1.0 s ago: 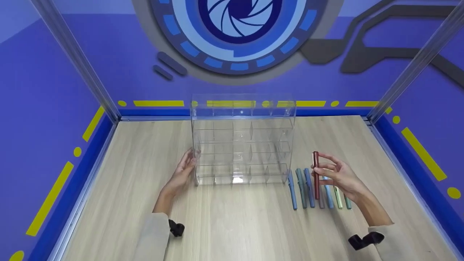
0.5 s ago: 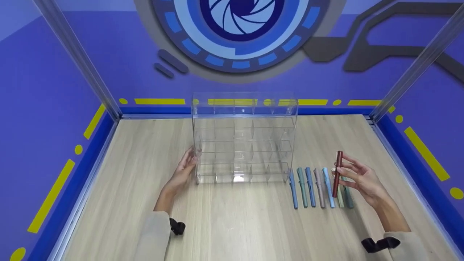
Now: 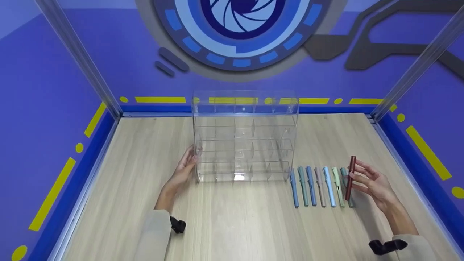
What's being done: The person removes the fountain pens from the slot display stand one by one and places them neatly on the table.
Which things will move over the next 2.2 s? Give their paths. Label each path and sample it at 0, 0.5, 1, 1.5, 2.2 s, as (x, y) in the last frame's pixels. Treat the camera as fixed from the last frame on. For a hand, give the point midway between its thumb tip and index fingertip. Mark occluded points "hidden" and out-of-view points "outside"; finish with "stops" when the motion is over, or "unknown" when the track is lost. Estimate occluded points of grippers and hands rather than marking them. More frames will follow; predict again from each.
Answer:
dark red fountain pen: (350, 178) (360, 179) (363, 190) (360, 189) (355, 187)
right hand: (354, 170) (361, 170) (362, 183) (357, 183) (354, 181)

